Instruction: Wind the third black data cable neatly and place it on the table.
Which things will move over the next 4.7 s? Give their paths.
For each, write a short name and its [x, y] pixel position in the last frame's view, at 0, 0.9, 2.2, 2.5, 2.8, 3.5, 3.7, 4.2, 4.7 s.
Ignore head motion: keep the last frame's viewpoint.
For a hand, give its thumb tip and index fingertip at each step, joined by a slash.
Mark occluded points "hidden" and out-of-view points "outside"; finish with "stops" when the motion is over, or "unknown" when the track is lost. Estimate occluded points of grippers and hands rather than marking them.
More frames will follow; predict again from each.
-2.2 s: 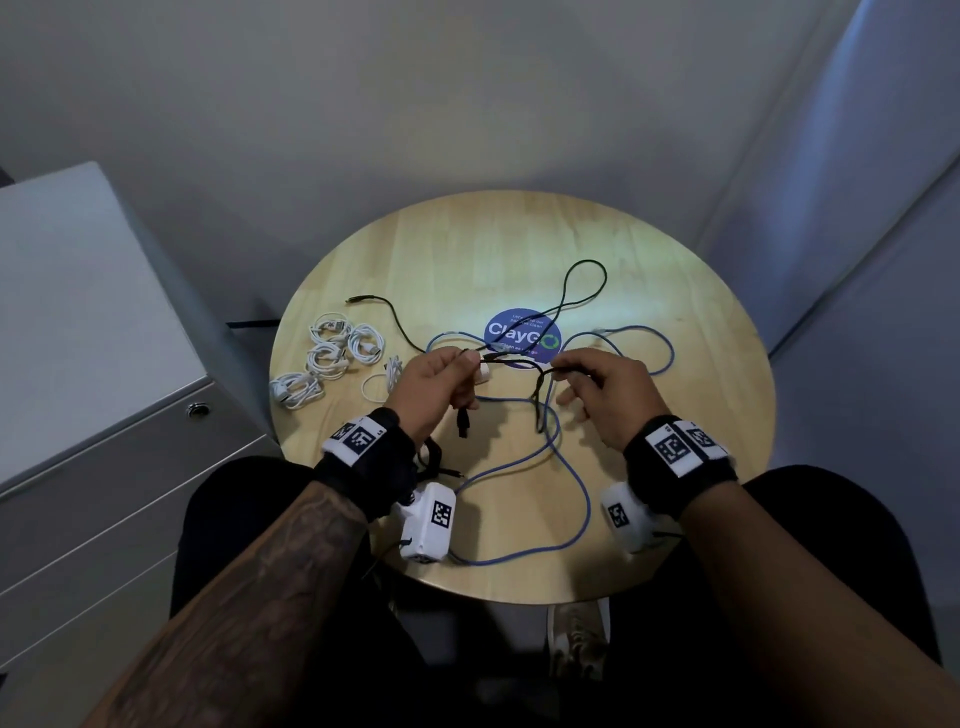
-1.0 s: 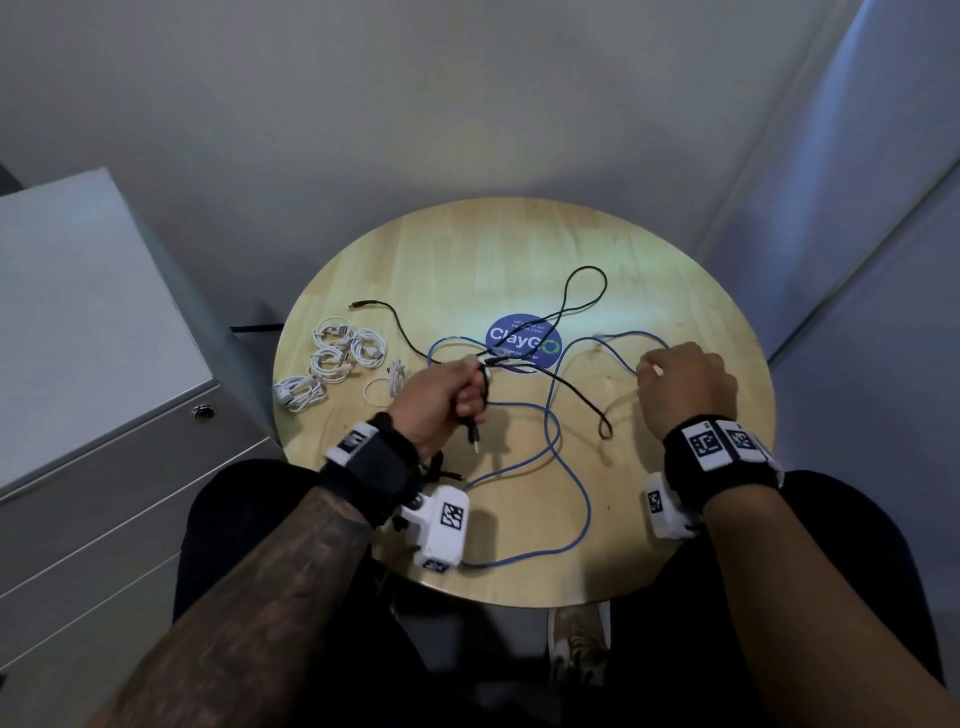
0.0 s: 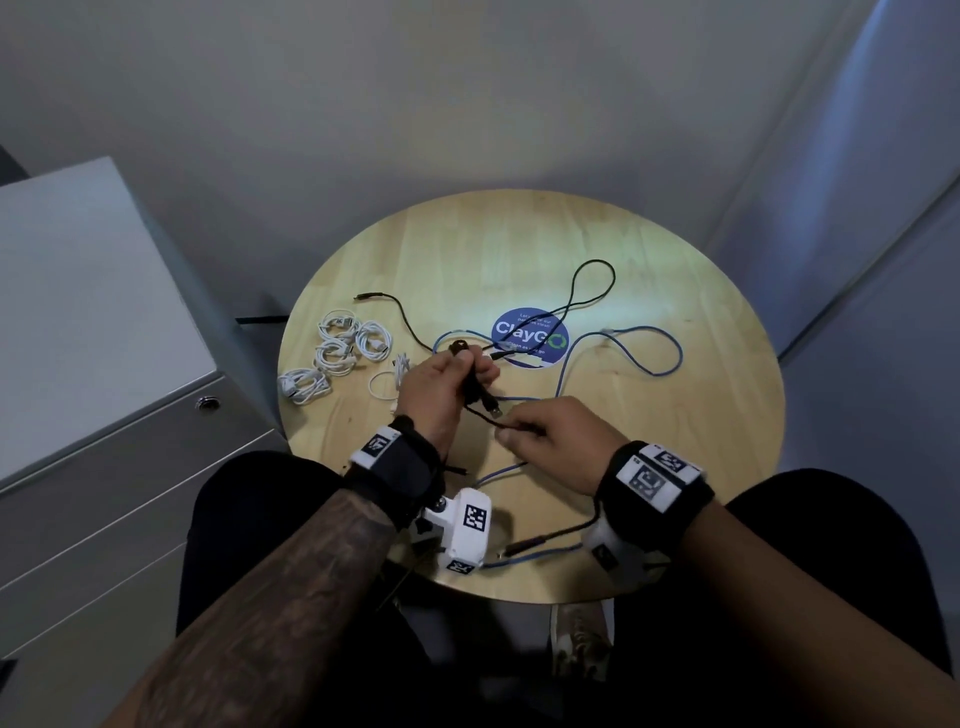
black USB cable: [474, 396] [469, 379] [473, 390] [479, 397] [504, 418] [503, 416] [512, 409] [519, 408] [510, 418]
left hand: [468, 355]/[482, 360] [444, 350]/[453, 358] [457, 356]/[449, 378] [458, 359]/[461, 393] [493, 377]/[475, 399] [487, 374]/[470, 405] [495, 378]/[483, 405] [497, 375]/[486, 402] [492, 374]/[476, 405]
right hand: [504, 433]/[511, 447] [505, 419]/[486, 407] [538, 404]/[522, 407] [538, 417]/[528, 423] [553, 386]/[544, 387] [508, 458]/[499, 415] [493, 431]/[507, 419] [499, 411]/[512, 415] [518, 393]/[543, 388]

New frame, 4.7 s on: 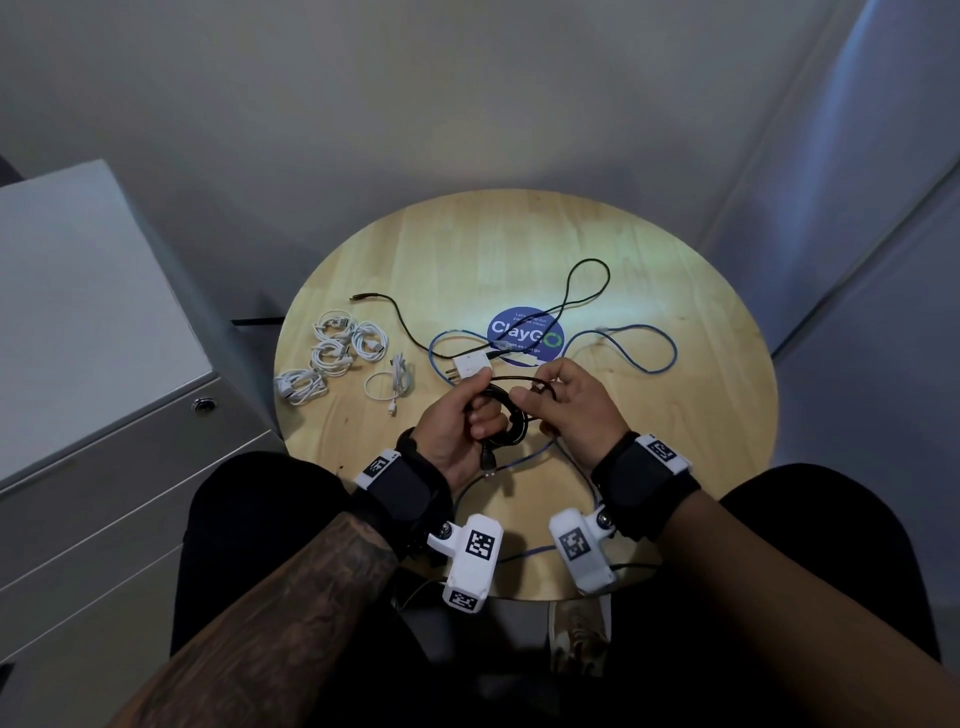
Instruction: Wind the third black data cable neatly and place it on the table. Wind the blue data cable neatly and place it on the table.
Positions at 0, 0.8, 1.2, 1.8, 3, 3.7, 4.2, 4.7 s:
black USB cable: [506, 416] [500, 418] [491, 405] [499, 414] [476, 406] [452, 392] [346, 427] hidden
left hand: [488, 373]/[471, 403] [487, 378]/[465, 408] [475, 366]/[455, 393] [493, 374]/[481, 387] [459, 368]/[480, 381] [429, 379]/[440, 369] [336, 422]/[321, 419] [418, 359]/[413, 347]
right hand: [514, 392]/[538, 386] [527, 390]/[507, 393] [576, 359]/[561, 365] [561, 360]/[559, 374] [514, 421]/[511, 438] [513, 418]/[504, 414] [576, 411]/[582, 401] [542, 375]/[538, 372]

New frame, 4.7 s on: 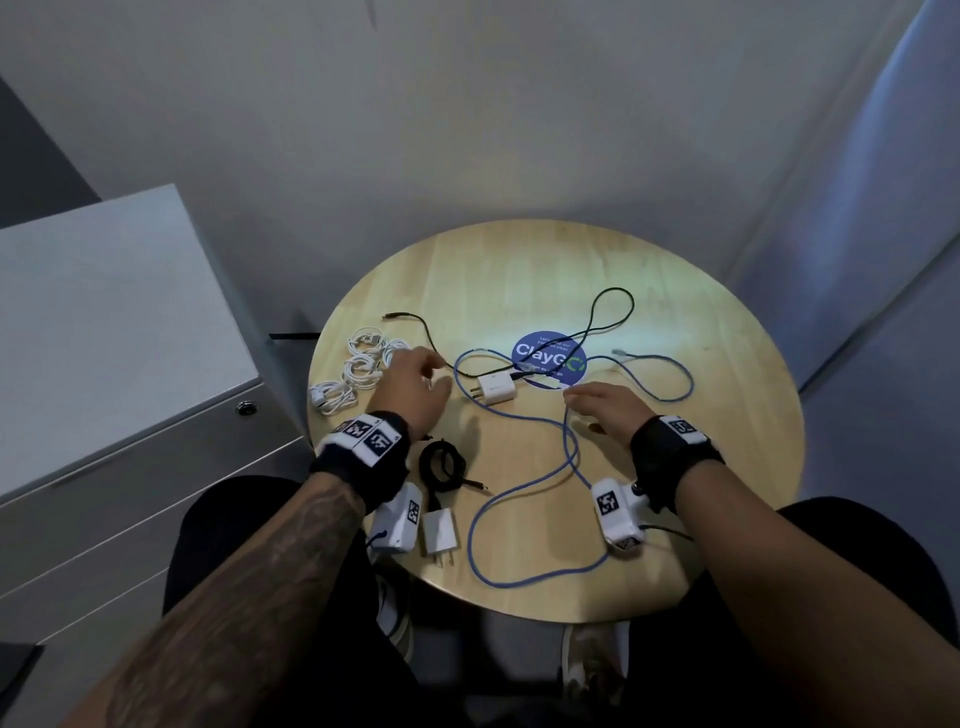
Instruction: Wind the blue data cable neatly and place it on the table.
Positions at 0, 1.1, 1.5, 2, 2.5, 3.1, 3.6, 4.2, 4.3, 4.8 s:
black cable with white charger: [550, 345] [552, 339] [567, 300] [610, 360] [603, 353] [595, 212] [641, 148] [578, 198] [555, 226] [561, 193]
blue data cable: [571, 461] [648, 428] [695, 429] stops
left hand: [446, 374]/[442, 363] [527, 375]/[518, 367] [527, 293]/[548, 276] [557, 413]/[562, 409] [602, 414]/[602, 401] [495, 145]/[511, 174] [464, 156]/[474, 178] [395, 160]/[411, 177] [387, 147]/[404, 163] [494, 76]/[504, 98]
right hand: [565, 396]/[561, 394] [699, 343]/[714, 337] [700, 313]/[736, 288] [592, 418]/[608, 410] [617, 395]/[594, 384] [670, 285]/[685, 287] [785, 144]/[772, 119] [703, 244]/[690, 213] [700, 264]/[676, 239] [562, 311]/[595, 308]

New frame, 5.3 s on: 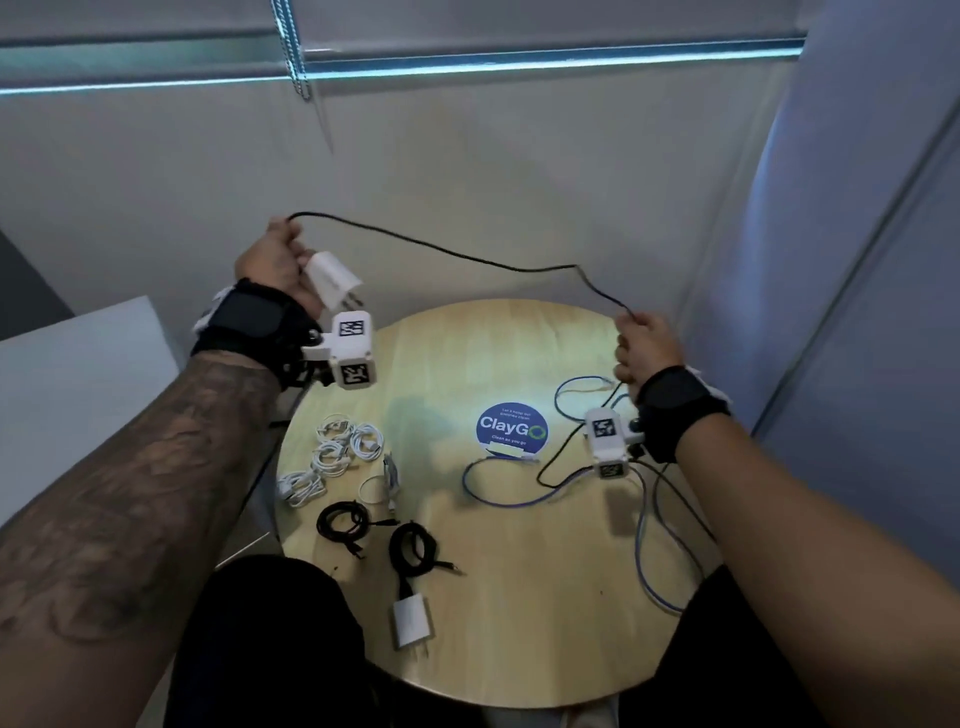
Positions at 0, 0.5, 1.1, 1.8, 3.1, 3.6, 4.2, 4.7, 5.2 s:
black cable with white charger: [495, 264] [502, 299] [516, 476] [494, 485] [525, 507] [471, 446] [559, 478] [507, 405] [531, 467]
left hand: [287, 224]/[298, 230] [445, 295]/[454, 305] [506, 430]/[524, 430] [493, 460]/[504, 462] [525, 493]/[546, 505] [448, 426]/[454, 416] [560, 451]/[581, 470] [481, 383]/[493, 375] [533, 438]/[548, 469]
right hand: [617, 313]/[628, 320] [583, 328]/[600, 293] [528, 477]/[512, 479] [532, 476]/[527, 488] [546, 448]/[543, 458] [519, 521]/[512, 536] [586, 413]/[577, 422] [541, 478]/[533, 489] [579, 416]/[566, 426]

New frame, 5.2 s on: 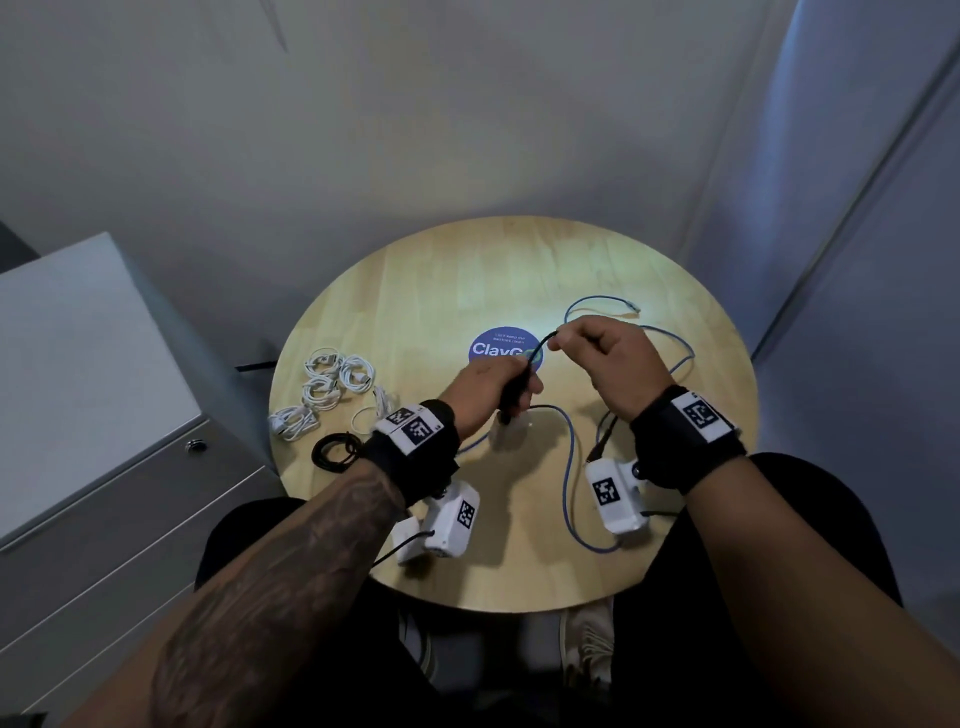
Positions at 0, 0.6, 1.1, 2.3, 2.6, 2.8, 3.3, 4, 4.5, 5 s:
black cable with white charger: [516, 390] [478, 364] [457, 337] [494, 411] [492, 410] [497, 419] [511, 406] [515, 394] [520, 407] [508, 396]
left hand: [519, 360]/[536, 391] [449, 318]/[460, 338] [431, 300]/[439, 298] [508, 383]/[492, 394] [495, 376]/[486, 389] [491, 386]/[486, 403] [516, 371]/[519, 395] [511, 363]/[511, 380] [512, 379]/[512, 387] [500, 366]/[499, 369]
right hand: [566, 333]/[552, 345] [517, 387]/[503, 392] [525, 373]/[516, 388] [530, 373]/[513, 367] [507, 402]/[499, 382] [513, 420]/[523, 413] [542, 398]/[540, 398] [535, 378]/[524, 365] [530, 381]/[532, 372] [506, 418]/[502, 352]

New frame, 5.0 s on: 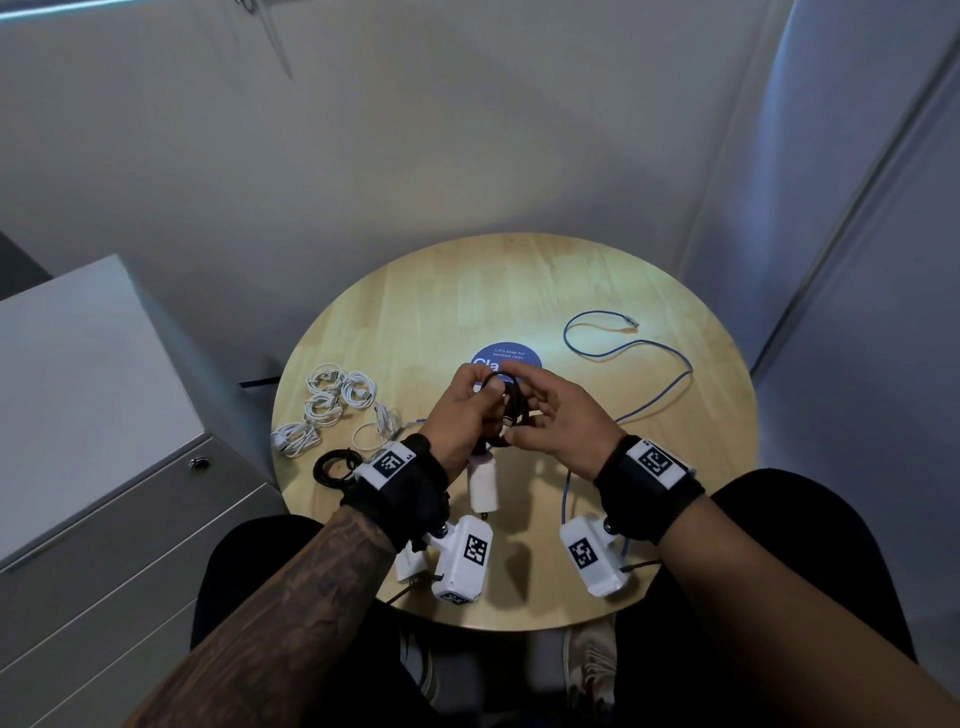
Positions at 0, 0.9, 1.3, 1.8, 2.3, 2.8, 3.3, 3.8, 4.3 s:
black cable with white charger: [506, 413] [511, 414] [511, 406] [515, 412] [524, 412] [538, 407] [532, 402] [469, 386] [418, 356]
left hand: [497, 383]/[497, 386] [497, 378]/[499, 385] [499, 371]/[502, 373] [506, 375]/[502, 371] [527, 393]/[521, 383] [535, 372]/[527, 386] [523, 374]/[527, 392] [453, 365]/[463, 373] [403, 330]/[410, 343]
right hand: [504, 434]/[500, 368] [520, 384]/[530, 382] [526, 379]/[538, 376] [521, 381]/[523, 375] [530, 370]/[529, 358] [553, 358]/[538, 370] [558, 335]/[540, 340] [515, 382]/[511, 379] [501, 429]/[504, 424]

